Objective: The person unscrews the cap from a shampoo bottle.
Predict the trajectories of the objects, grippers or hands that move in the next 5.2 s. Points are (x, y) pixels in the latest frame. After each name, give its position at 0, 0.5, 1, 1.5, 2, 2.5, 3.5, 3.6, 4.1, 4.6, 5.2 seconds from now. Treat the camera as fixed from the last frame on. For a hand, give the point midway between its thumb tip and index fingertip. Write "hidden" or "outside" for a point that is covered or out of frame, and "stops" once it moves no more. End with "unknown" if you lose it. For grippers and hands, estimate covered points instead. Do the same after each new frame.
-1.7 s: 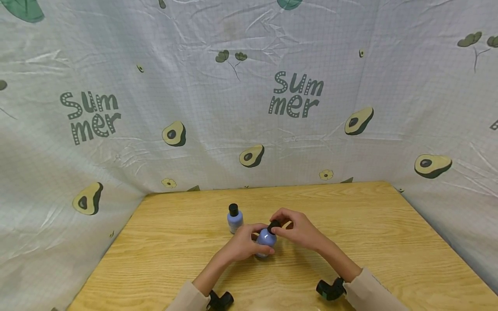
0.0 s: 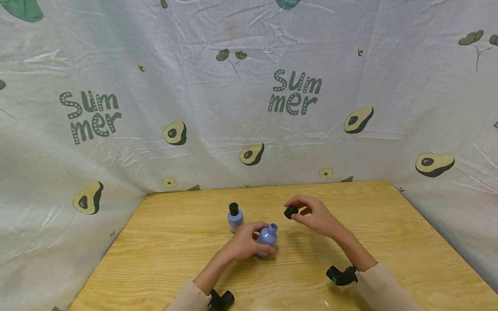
blue shampoo bottle: (266, 241) (269, 237) (271, 218) (274, 204) stops
black bottle cap: (291, 212) (298, 207) (302, 205) (303, 206) (303, 207) (304, 205) (305, 202) (304, 201) (301, 198) (296, 197) (294, 201)
left hand: (270, 238) (272, 233) (274, 212) (276, 199) (277, 196) (275, 195) (271, 201) (270, 202) (230, 193) (232, 210) (234, 215)
right hand: (284, 211) (292, 207) (295, 204) (297, 205) (297, 206) (297, 205) (298, 202) (298, 201) (295, 196) (291, 198) (288, 201)

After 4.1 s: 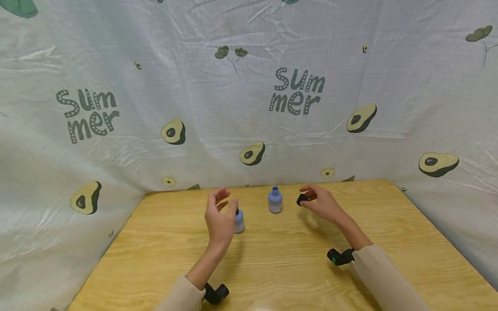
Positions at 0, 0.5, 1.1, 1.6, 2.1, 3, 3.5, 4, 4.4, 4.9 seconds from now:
blue shampoo bottle: (239, 221) (239, 221) (235, 220) (236, 221) (236, 221) (244, 220) (254, 226) (258, 231) (261, 233) (261, 235)
black bottle cap: (234, 208) (234, 208) (234, 208) (234, 208) (234, 208) (249, 204) (262, 211) (267, 219) (270, 222) (272, 224)
left hand: (229, 194) (231, 211) (234, 216) (235, 217) (236, 217) (245, 215) (256, 222) (261, 229) (263, 232) (265, 233)
right hand: (296, 197) (292, 198) (289, 202) (289, 203) (291, 203) (288, 206) (279, 212) (273, 218) (271, 218) (269, 221)

